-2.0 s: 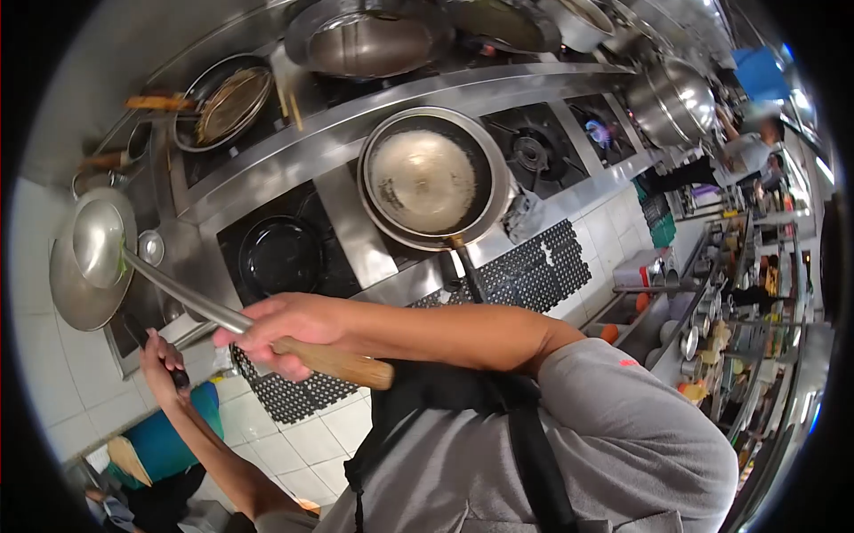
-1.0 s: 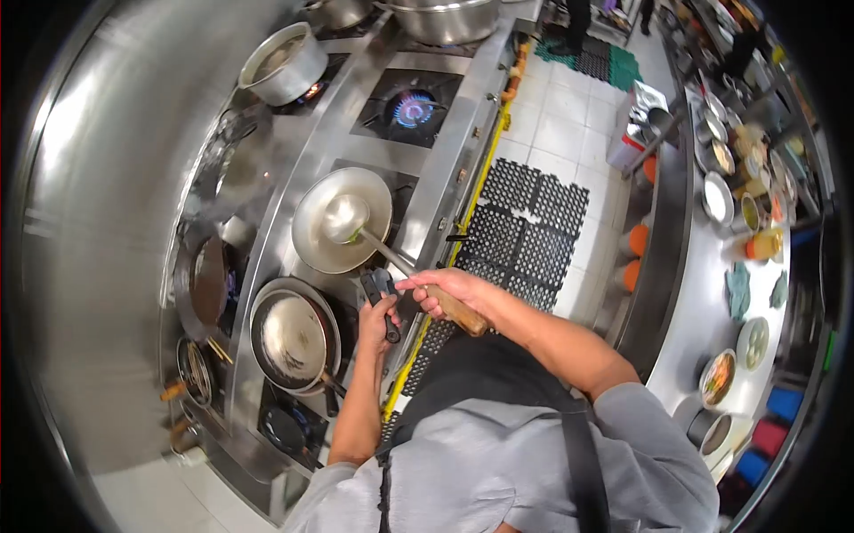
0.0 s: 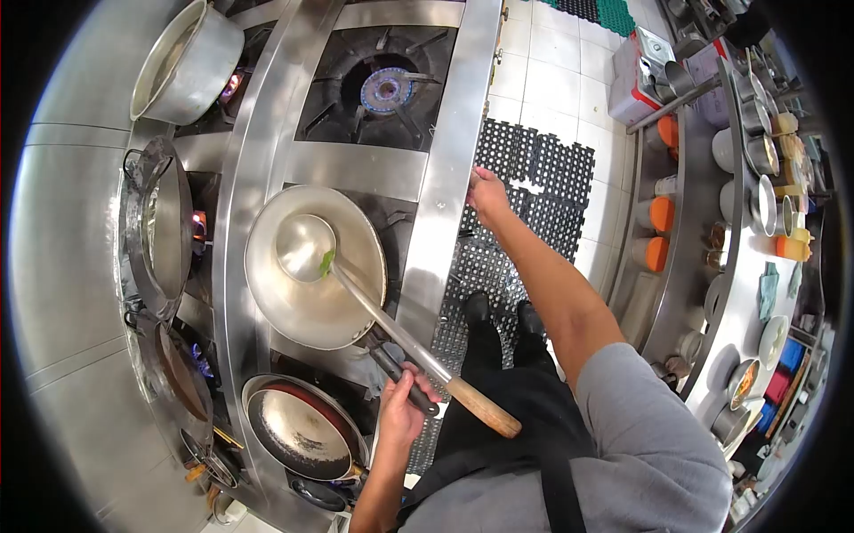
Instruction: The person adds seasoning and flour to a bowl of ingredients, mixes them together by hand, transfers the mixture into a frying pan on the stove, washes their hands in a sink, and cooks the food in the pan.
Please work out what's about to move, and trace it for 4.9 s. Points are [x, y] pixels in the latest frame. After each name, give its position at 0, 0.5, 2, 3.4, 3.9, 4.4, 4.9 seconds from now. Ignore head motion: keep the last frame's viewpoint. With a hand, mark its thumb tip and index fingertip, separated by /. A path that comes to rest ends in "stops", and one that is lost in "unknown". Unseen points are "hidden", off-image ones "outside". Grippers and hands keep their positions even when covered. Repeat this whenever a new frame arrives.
silver wok with black handle: [315, 268] [335, 143] [351, 63] [351, 63] [351, 63] hidden hidden
black gas valve lever: [471, 191] [517, 272] hidden hidden hidden hidden hidden
steel bowl of mixed vegetables: [742, 382] [742, 382] [733, 400] [605, 200] [751, 156] [785, 177] [801, 184]
steel cup of yellow oil: [785, 215] [785, 215] [785, 215] [785, 215] [783, 215] [812, 224] hidden
left hand: [406, 373]/[414, 373] [393, 256]/[388, 285] [636, 374]/[624, 368] [591, 238]/[586, 221] [747, 153]/[739, 146] [782, 164]/[777, 169] [792, 168]/[788, 172]
right hand: [467, 174]/[469, 167] [535, 367]/[540, 357] [720, 409]/[714, 412] [785, 258]/[773, 254] [778, 225]/[775, 224] [809, 242]/[809, 246] [823, 245]/[823, 254]

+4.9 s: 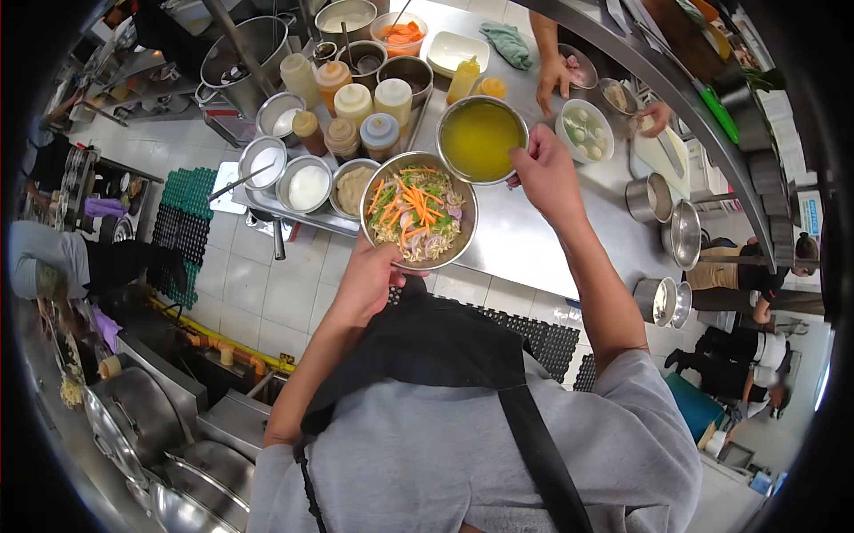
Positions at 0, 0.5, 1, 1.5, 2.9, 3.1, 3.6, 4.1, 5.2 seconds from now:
steel bowl of mixed vegetables: [418, 211] [421, 214] [420, 190] [342, 145] [192, 248] [195, 246] [208, 225] [215, 244] [248, 234]
steel cup of yellow oil: [482, 139] [487, 145] [493, 142] [462, 152] stops
long metal spoon: [240, 183] [240, 183] [240, 183] [240, 183] [278, 158] [296, 153] [283, 172] [325, 185] [367, 200]
left hand: [398, 251]/[397, 219] [398, 253]/[401, 222] [399, 232]/[410, 210] [314, 209]/[332, 179] [184, 282]/[193, 263] [187, 281]/[196, 262] [199, 262]/[205, 241] [200, 280]/[212, 259] [226, 270]/[235, 244]
right hand: [514, 148]/[529, 156] [517, 156]/[531, 165] [512, 159]/[522, 163] [486, 151]/[500, 146] [283, 155]/[285, 153] [304, 147]/[304, 148] [274, 169]/[272, 161] [334, 185]/[332, 183] [375, 204]/[375, 200]

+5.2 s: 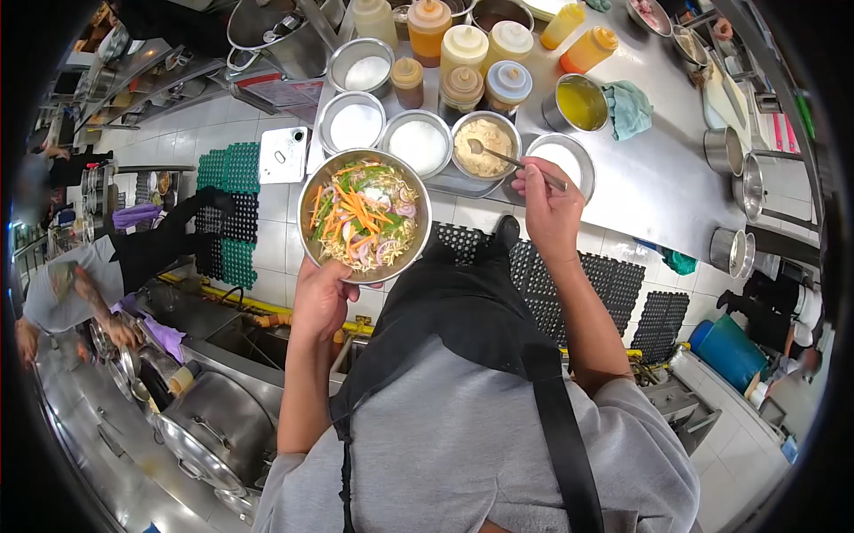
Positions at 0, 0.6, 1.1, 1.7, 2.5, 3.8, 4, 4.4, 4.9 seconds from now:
steel bowl of mixed vegetables: [364, 216] [381, 206] [396, 217] [479, 229] [716, 308] [709, 378] [707, 386] [703, 401] [705, 400]
left hand: [346, 267]/[344, 230] [362, 255]/[363, 219] [374, 280]/[380, 233] [463, 295]/[456, 241] [703, 316]/[705, 309] [710, 370]/[705, 374] [708, 379]/[703, 383] [706, 392]/[701, 395] [713, 387]/[707, 391]
right hand: [531, 169]/[524, 162] [568, 180]/[554, 168] [483, 133]/[477, 138] [556, 286]/[574, 209] [717, 313]/[734, 300] [708, 375]/[712, 379] [710, 389]/[716, 393] [703, 404]/[712, 402] [707, 396]/[711, 398]

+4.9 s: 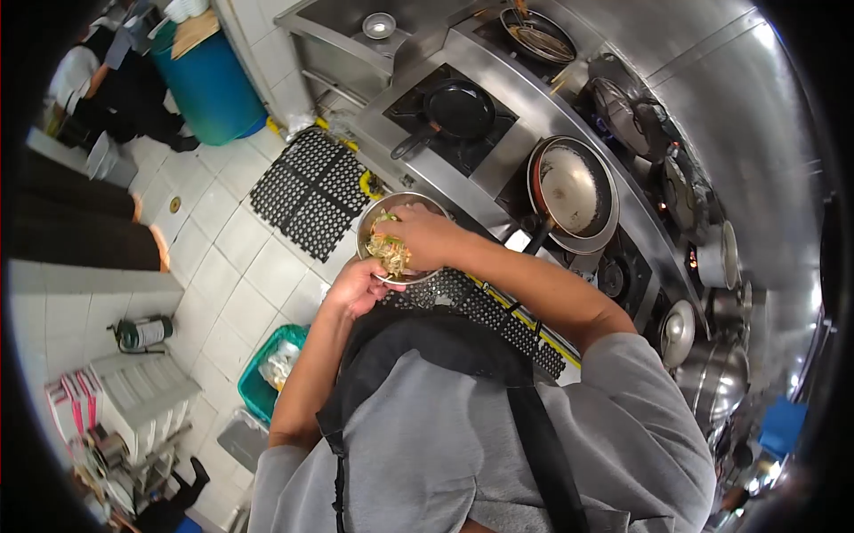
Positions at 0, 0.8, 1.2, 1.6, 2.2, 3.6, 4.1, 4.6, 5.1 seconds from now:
steel bowl of mixed vegetables: [404, 239] [404, 196] [409, 195] [416, 194] [422, 198] [517, 390] [444, 476] [438, 525] [410, 523]
left hand: [383, 269]/[395, 256] [391, 220]/[388, 199] [395, 219]/[389, 195] [401, 224]/[401, 197] [399, 215]/[413, 211] [511, 358]/[508, 371] [446, 452]/[441, 456] [450, 512]/[442, 513] outside
right hand: [408, 259]/[384, 227] [387, 201]/[408, 171] [398, 199]/[407, 170] [402, 205]/[419, 176] [424, 199]/[430, 166] [517, 374]/[536, 388] [453, 491]/[464, 501] outside outside

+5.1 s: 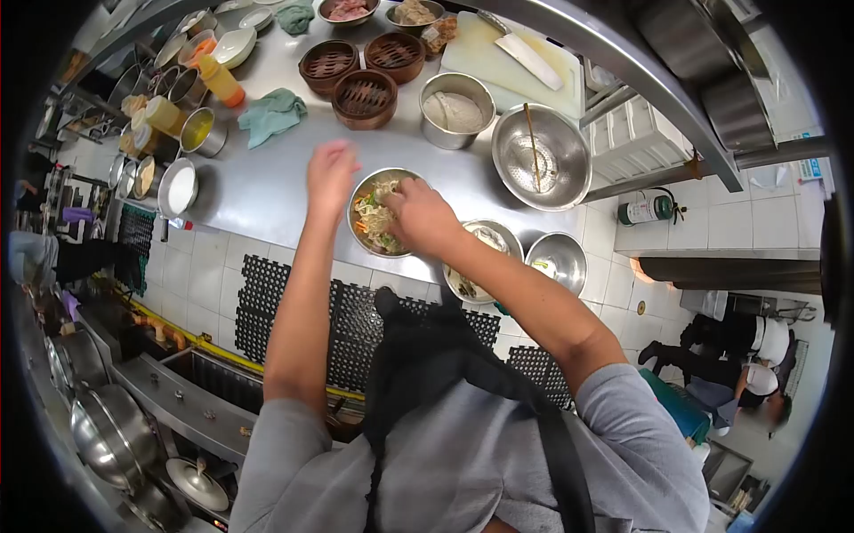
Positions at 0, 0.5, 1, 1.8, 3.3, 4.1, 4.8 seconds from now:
steel pot of flour: [455, 111] [462, 102] [368, 167] [292, 249] [353, 193] [332, 190] [331, 184]
white plastic scoop: [444, 109] [444, 109] [369, 149] [333, 186] [368, 191] [386, 173] [402, 189]
left hand: [358, 148]/[347, 147] [438, 111]/[429, 108] [329, 178]/[317, 178] [273, 255]/[264, 262] [319, 189]/[309, 188] [299, 187]/[293, 180] [300, 177]/[293, 170]
right hand: [398, 219]/[392, 206] [505, 186]/[505, 172] [402, 171]/[387, 152] [326, 213]/[320, 208] [377, 202]/[382, 199] [407, 203]/[411, 198] [416, 210]/[421, 206]

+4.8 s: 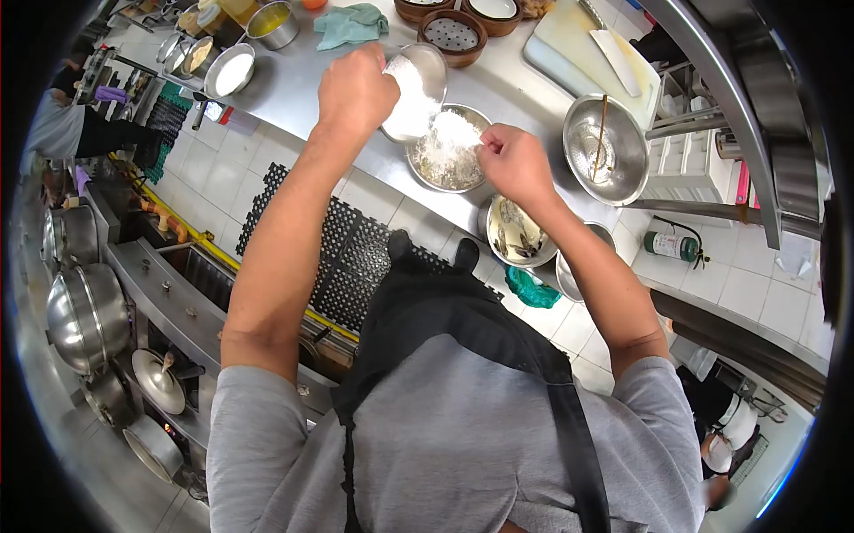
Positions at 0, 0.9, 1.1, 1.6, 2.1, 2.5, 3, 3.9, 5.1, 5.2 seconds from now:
steel pot of flour: [411, 92] [415, 86] [407, 85] [403, 87] [413, 83] [407, 86] [343, 97] hidden hidden hidden
white plastic scoop: [460, 135] [462, 123] [472, 111] [418, 98] [458, 123] [446, 97] [351, 104] hidden hidden hidden
left hand: [380, 77]/[373, 68] [383, 66]/[378, 59] [376, 67]/[372, 58] [372, 66]/[370, 58] [379, 63]/[383, 55] [372, 69]/[366, 63] [301, 110]/[291, 106] outside outside outside
right hand: [484, 148]/[489, 147] [485, 139]/[491, 141] [494, 135]/[502, 134] [443, 113]/[450, 109] [482, 145]/[487, 144] [475, 119]/[480, 117] [396, 77]/[422, 62] [425, 149]/[469, 124] [444, 153]/[482, 132] [435, 151]/[481, 125]

